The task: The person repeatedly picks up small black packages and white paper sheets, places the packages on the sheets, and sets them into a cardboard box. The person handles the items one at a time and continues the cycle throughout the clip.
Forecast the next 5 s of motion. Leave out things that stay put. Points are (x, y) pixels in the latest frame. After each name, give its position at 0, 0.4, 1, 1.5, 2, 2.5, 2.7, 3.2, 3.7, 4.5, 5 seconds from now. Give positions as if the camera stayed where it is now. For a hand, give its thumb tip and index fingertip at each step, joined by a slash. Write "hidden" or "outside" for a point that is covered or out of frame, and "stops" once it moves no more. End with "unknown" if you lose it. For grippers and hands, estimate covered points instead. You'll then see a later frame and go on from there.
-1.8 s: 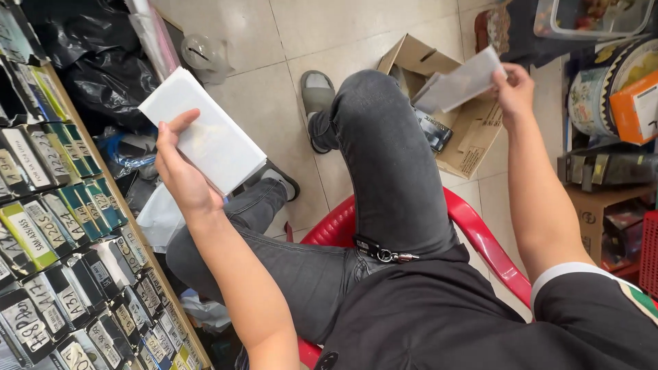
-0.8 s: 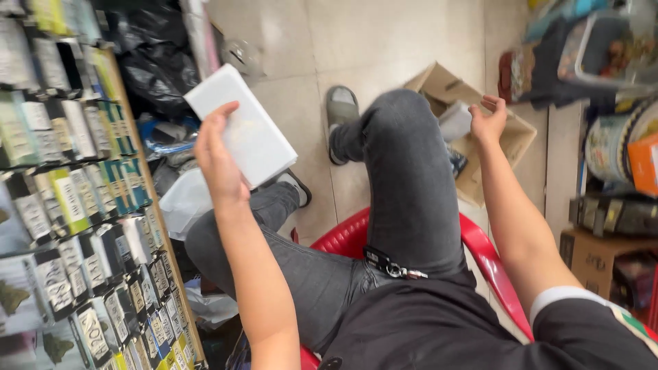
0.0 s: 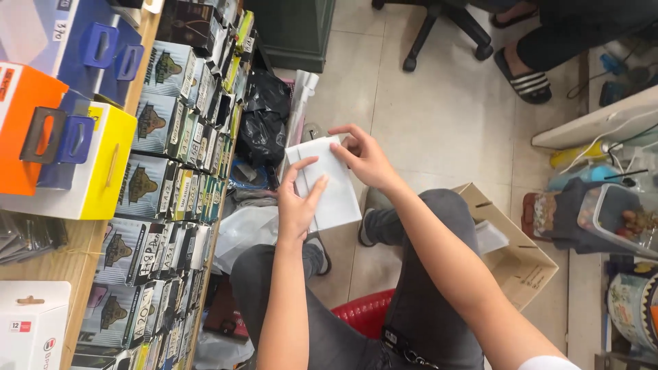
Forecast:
stack of white paper sleeves: (325, 187) (316, 204) (320, 198) (317, 197) (320, 198) (311, 194) (311, 193) (321, 195) (321, 197) (320, 195) (311, 192)
white paper sleeve: (331, 182) (329, 172) (336, 176) (335, 174) (332, 191) (319, 190) (318, 184) (329, 190) (329, 192) (327, 190) (318, 187)
black screen protector with gold logo: hidden hidden (348, 128) (367, 109) (341, 136) (321, 134) (315, 132) (332, 139) (334, 141) (332, 138) (316, 133)
left hand: (328, 178)/(317, 156) (320, 170)/(322, 164) (327, 171)/(332, 173) (318, 173)/(326, 171) (319, 173)/(327, 184) (304, 169)/(303, 190) (299, 164)/(311, 171) (314, 172)/(323, 178) (316, 173)/(318, 189) (311, 169)/(320, 178) (300, 166)/(311, 171)
right hand: (333, 146)/(330, 131) (341, 136)/(336, 127) (358, 121)/(356, 126) (391, 100)/(398, 121) (359, 118)/(352, 122) (327, 156)/(314, 131) (321, 178)/(301, 165) (345, 130)/(344, 101) (340, 135)/(327, 120) (339, 143)/(326, 120) (327, 184)/(305, 166)

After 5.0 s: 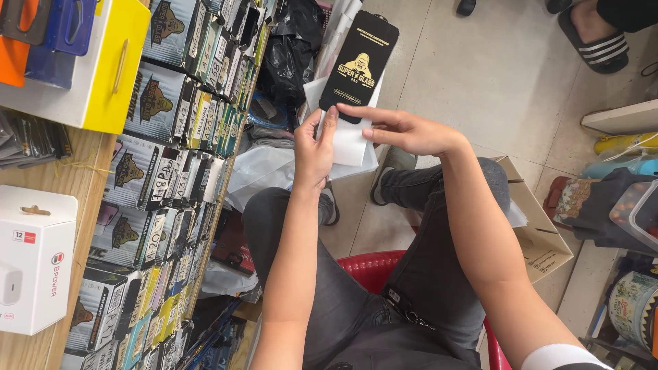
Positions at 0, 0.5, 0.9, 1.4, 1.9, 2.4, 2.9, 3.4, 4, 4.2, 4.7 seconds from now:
stack of white paper sleeves: (341, 139) (348, 142) (340, 139) (345, 140) (343, 139) (355, 144) (348, 142) (350, 143) (343, 139) stops
white paper sleeve: (350, 134) (358, 139) (348, 132) (354, 135) (353, 135) (364, 142) (357, 140) (360, 141) (352, 134) stops
black screen protector with gold logo: (359, 68) (371, 74) (353, 66) (365, 69) (363, 69) (380, 80) (372, 78) (378, 79) (361, 68) (367, 70) (362, 69)
left hand: (334, 106)/(344, 115) (345, 114)/(348, 131) (330, 108)/(320, 138) (338, 111)/(334, 136) (333, 113)/(340, 125) (352, 118)/(355, 132) (345, 115)/(346, 134) (347, 114)/(354, 128) (333, 106)/(345, 117) (336, 111)/(343, 124) (338, 111)/(334, 135)
right hand: (364, 131)/(341, 107) (405, 64)/(400, 34) (368, 128)/(345, 103) (395, 74)/(378, 56) (365, 125)/(346, 88) (404, 63)/(398, 33) (363, 117)/(354, 72) (384, 88)/(367, 66) (366, 135)/(343, 111) (377, 100)/(355, 92) (377, 108)/(364, 69)

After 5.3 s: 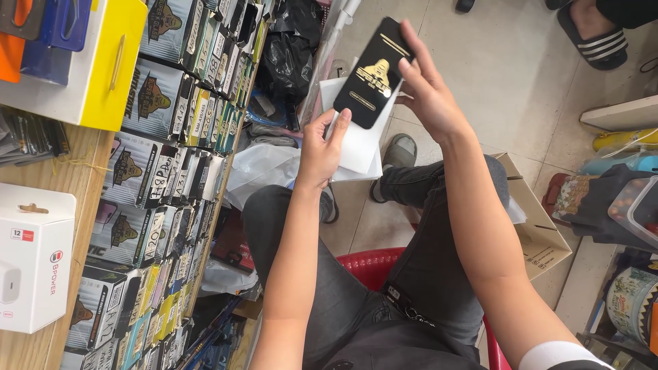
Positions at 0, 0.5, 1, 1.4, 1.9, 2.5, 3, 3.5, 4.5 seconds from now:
stack of white paper sleeves: (351, 140) (348, 139) (355, 144) (349, 141) (348, 137) (348, 137) (333, 108) (333, 106) (330, 98)
black screen protector with gold logo: (375, 73) (372, 71) (382, 82) (375, 75) (372, 68) (370, 87) (401, 47) (379, 74) hidden
left hand: (348, 112)/(351, 131) (343, 106)/(350, 121) (353, 115)/(356, 134) (346, 104)/(355, 114) (345, 109)/(341, 133) (344, 108)/(361, 114) (348, 112)/(354, 125) (349, 111)/(359, 116) (341, 108)/(349, 124)
right hand: (402, 62)/(404, 26) (363, 122)/(340, 104) (403, 62)/(415, 21) (360, 127)/(339, 104) (404, 61)/(419, 28) (383, 82)/(381, 84) (416, 51)/(420, 48) (390, 78)/(390, 67) (375, 107)/(365, 100)

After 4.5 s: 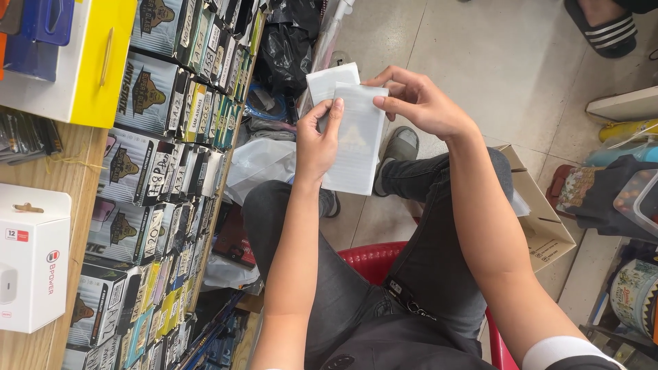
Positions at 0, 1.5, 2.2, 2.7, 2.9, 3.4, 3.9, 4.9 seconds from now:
stack of white paper sleeves: (329, 90) (380, 117) (352, 133) (350, 219) (358, 248) (362, 281) (363, 296) (362, 282)
white paper sleeve: (355, 140) (501, 216) (498, 211) stops
white paper sleeve: hidden hidden hidden hidden (364, 251) (380, 262) stops
left hand: (340, 101)/(348, 117) (377, 104)/(384, 98) (344, 124)/(353, 109) (346, 214)/(347, 197) (359, 242)/(357, 226) (365, 267)/(353, 241) (378, 279)/(378, 275) (371, 266)/(370, 264)
right hand: (375, 99)/(365, 92) (518, 225)/(521, 222) (593, 147)/(586, 142) (422, 219)/(418, 208) (390, 240)/(391, 216) (395, 240)/(397, 224) (406, 218)/(403, 226) (479, 209)/(469, 209)

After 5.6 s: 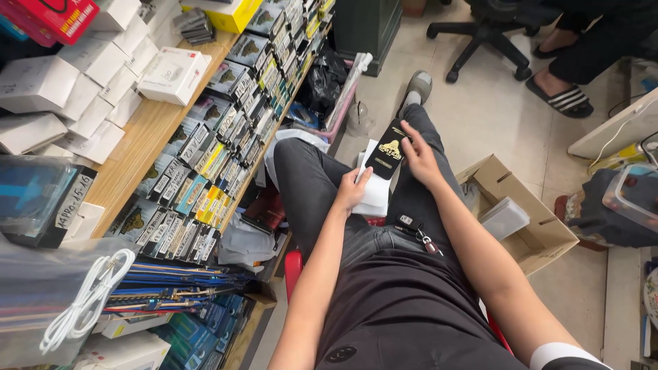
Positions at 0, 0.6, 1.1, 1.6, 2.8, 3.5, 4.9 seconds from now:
black screen protector with gold logo: (390, 150) (383, 143) (388, 148) (386, 146) (391, 151) (391, 150) (374, 140)
left hand: (374, 167)/(376, 177) (366, 164)/(369, 176) (371, 165)/(373, 177) (369, 166)/(371, 177) (374, 168)/(375, 179) (374, 167)/(374, 181) (358, 164)/(362, 174)
right hand: (404, 139)/(402, 120) (384, 156)/(373, 152) (385, 153)/(386, 129) (382, 160)/(373, 148) (396, 146)/(400, 121) (400, 143)/(406, 119) (376, 177)/(366, 158)

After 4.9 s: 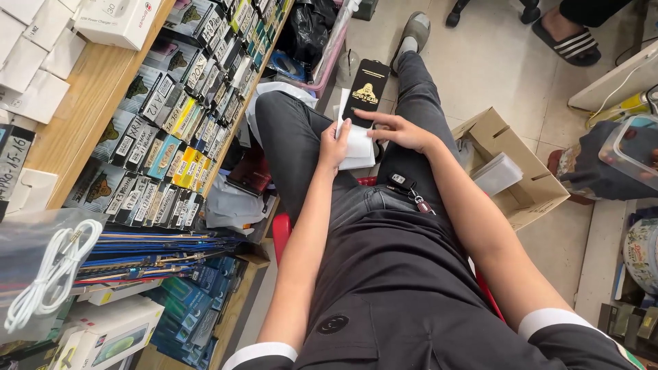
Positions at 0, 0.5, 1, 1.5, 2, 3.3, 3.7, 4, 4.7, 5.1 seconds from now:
white paper sleeve: (357, 141) (361, 140) (363, 145) (366, 149) (362, 144) (358, 144) (363, 149) (362, 148) (363, 153) (359, 148)
black screen protector with gold logo: (366, 92) (373, 94) (378, 99) (387, 109) (377, 98) (393, 91) (386, 87) (384, 90) (381, 103) (368, 109)
left hand: (349, 120)/(353, 131) (355, 120)/(358, 131) (357, 125)/(360, 133) (367, 127)/(369, 134) (357, 123)/(362, 130) (350, 120)/(355, 126) (362, 123)/(365, 130) (362, 122)/(365, 129) (365, 124)/(368, 132) (357, 121)/(360, 129)
right hand: (368, 135)/(357, 113) (387, 101)/(383, 85) (369, 134)/(360, 105) (395, 94)/(405, 66) (368, 141)/(355, 117) (394, 96)/(396, 96) (388, 101)/(392, 90) (388, 104)/(390, 89) (393, 100)/(399, 77) (377, 121)/(374, 106)

